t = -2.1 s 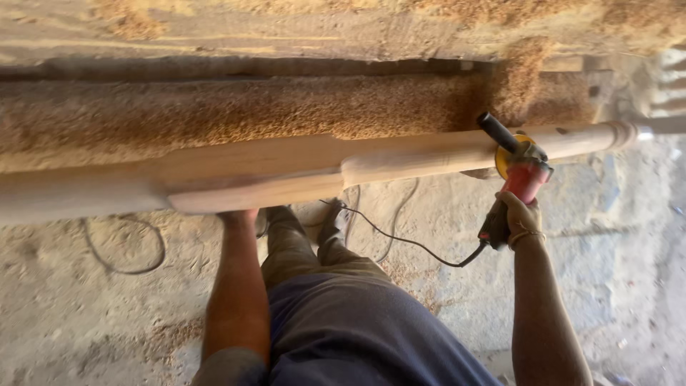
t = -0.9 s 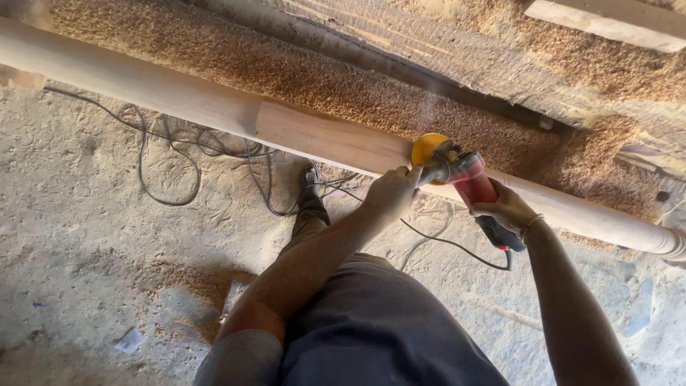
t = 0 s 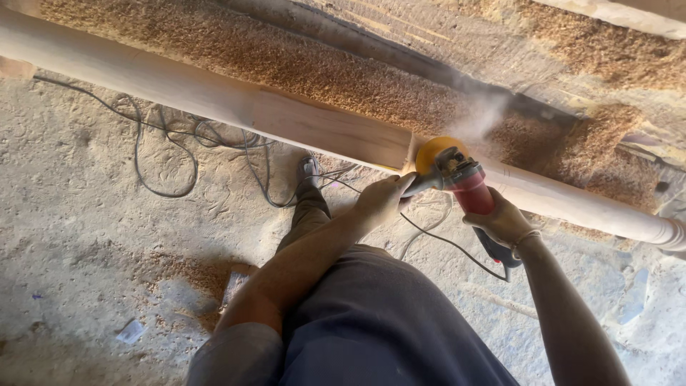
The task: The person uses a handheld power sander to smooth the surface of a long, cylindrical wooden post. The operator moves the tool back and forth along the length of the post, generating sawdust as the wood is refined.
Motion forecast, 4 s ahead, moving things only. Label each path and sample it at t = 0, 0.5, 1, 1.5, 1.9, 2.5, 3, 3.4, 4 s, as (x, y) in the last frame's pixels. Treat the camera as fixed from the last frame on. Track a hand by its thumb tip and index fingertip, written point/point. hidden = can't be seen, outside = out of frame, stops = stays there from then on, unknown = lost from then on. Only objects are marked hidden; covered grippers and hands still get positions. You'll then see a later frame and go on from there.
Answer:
red angle sander with yellow disc: (471, 192) (462, 192) (463, 208) (445, 207) (441, 223) (418, 214) (428, 217) (423, 210) (438, 206)
left hand: (411, 200)/(414, 176) (404, 203)/(409, 175) (406, 209)/(415, 185) (392, 212)/(400, 187) (389, 218)/(390, 204) (371, 216)/(374, 200) (378, 206)/(387, 191) (376, 209)/(381, 193) (387, 209)/(391, 187)
right hand: (464, 222)/(476, 193) (454, 221)/(468, 189) (452, 235)/(470, 205) (436, 232)/(454, 204) (427, 247)/(445, 226) (405, 236)/(427, 213) (412, 238)/(430, 223) (409, 234)/(427, 216) (426, 236)/(441, 208)

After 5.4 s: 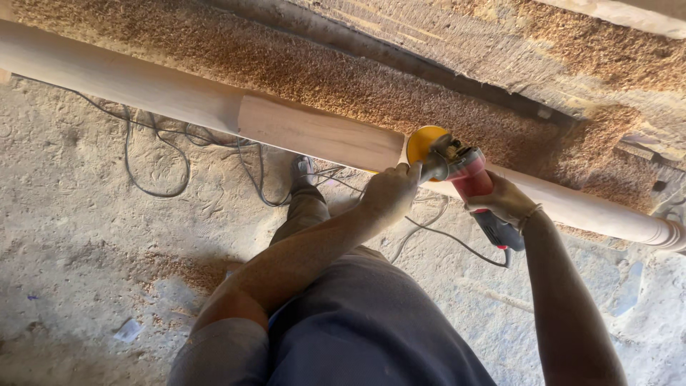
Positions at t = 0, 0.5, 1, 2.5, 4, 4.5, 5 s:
red angle sander with yellow disc: (469, 179) (473, 180) (467, 196) (451, 191) (522, 205) (575, 234) (425, 161)
left hand: (408, 194)/(414, 166) (413, 194)/(411, 170) (408, 201)/(411, 180) (393, 175)/(394, 166) (468, 172)/(464, 171) (525, 190)/(526, 190) (357, 148)/(358, 141)
right hand: (467, 209)/(469, 182) (468, 213)/(472, 183) (459, 226)/(470, 199) (459, 190)/(455, 191) (559, 233)/(526, 222) (598, 254)/(556, 259) (464, 175)/(432, 186)

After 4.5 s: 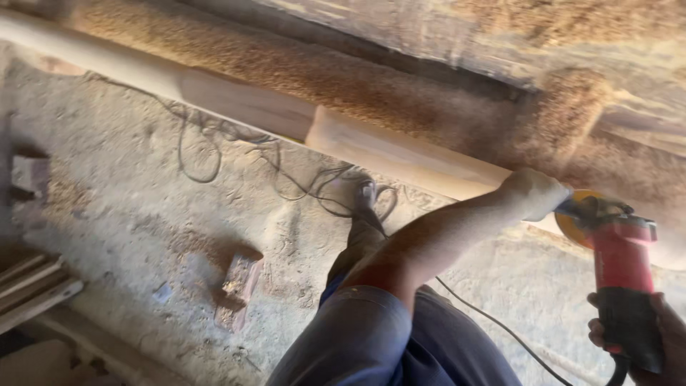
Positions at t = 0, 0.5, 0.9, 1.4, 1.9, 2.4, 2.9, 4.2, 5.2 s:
red angle sander with yellow disc: (620, 259) (382, 160) (420, 177) (597, 261) (401, 192) (539, 264) (527, 244) (595, 286) (572, 267)
left hand: (546, 200)/(549, 200) (325, 151)/(328, 145) (365, 167)/(367, 156) (542, 202)/(539, 202) (349, 188)/(345, 177) (483, 216)/(489, 208) (463, 202)/(470, 196) (564, 233)/(559, 231) (514, 216)/(522, 202)
right hand: (656, 291)/(594, 293) (407, 171)/(388, 186) (448, 198)/(434, 185) (618, 298)/(568, 285) (430, 221)/(421, 197) (555, 301)/(547, 275) (550, 275)/(535, 252) (576, 306)/(562, 302) (586, 295)/(565, 287)

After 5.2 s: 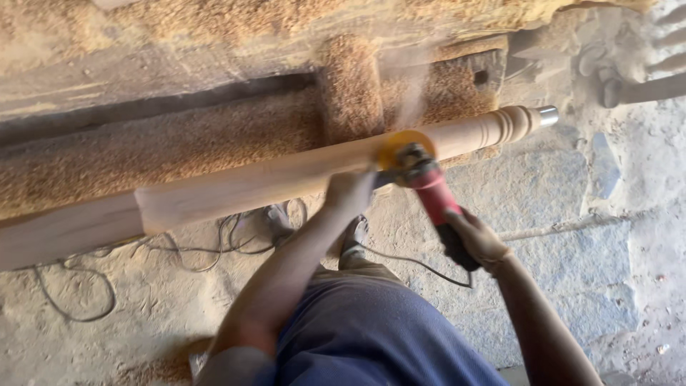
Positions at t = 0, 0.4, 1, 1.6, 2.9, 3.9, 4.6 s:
red angle sander with yellow disc: (432, 194) (501, 180) (396, 169) (438, 212) (430, 225) (397, 220) (327, 209)
left hand: (371, 179)/(369, 164) (436, 151)/(435, 150) (334, 161)/(337, 151) (385, 181)/(392, 165) (393, 194)/(393, 186) (350, 217)/(364, 200) (276, 226)/(269, 219)
right hand: (447, 213)/(440, 212) (518, 192)/(498, 213) (419, 198)/(409, 198) (452, 246)/(449, 230) (411, 257)/(419, 243) (381, 254)/(386, 237) (349, 240)/(353, 215)

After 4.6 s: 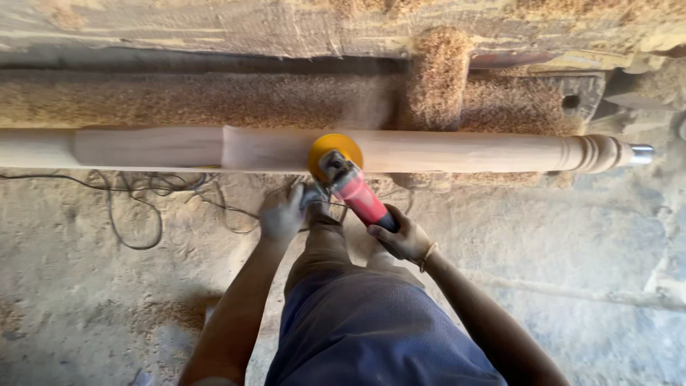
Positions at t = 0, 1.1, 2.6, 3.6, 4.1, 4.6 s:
red angle sander with yellow disc: (357, 193) (323, 183) (328, 162) (317, 174) (415, 196) (302, 186)
long turned wooden post: (149, 148) (149, 148) (139, 153) (147, 163) stops
left hand: (304, 197)/(300, 188) (279, 200)/(273, 193) (270, 162)/(267, 143) (238, 217)/(239, 208) (246, 213)/(247, 199) (253, 191)/(247, 175)
right hand: (371, 228)/(382, 207) (341, 210)/(356, 202) (319, 201)/(350, 161) (305, 210)/(336, 172) (389, 213)/(422, 195) (295, 220)/(318, 180)

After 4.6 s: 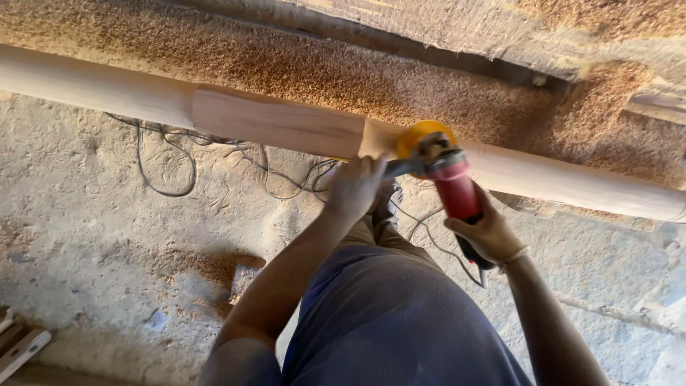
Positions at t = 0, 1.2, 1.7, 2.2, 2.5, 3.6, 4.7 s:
red angle sander with yellow disc: (453, 188) (450, 206) (501, 223) (362, 161) (310, 141) (297, 115) (361, 156)
left hand: (380, 176)/(379, 158) (387, 196)/(388, 183) (439, 187)/(442, 177) (298, 171)/(286, 152) (258, 138)/(248, 134) (242, 131)/(238, 122) (305, 147)/(303, 138)
right hand: (446, 226)/(466, 183) (440, 248)/(457, 221) (477, 255)/(490, 240) (368, 200)/(383, 177) (307, 179)/(326, 161) (295, 153)/(318, 132) (346, 194)/(372, 178)

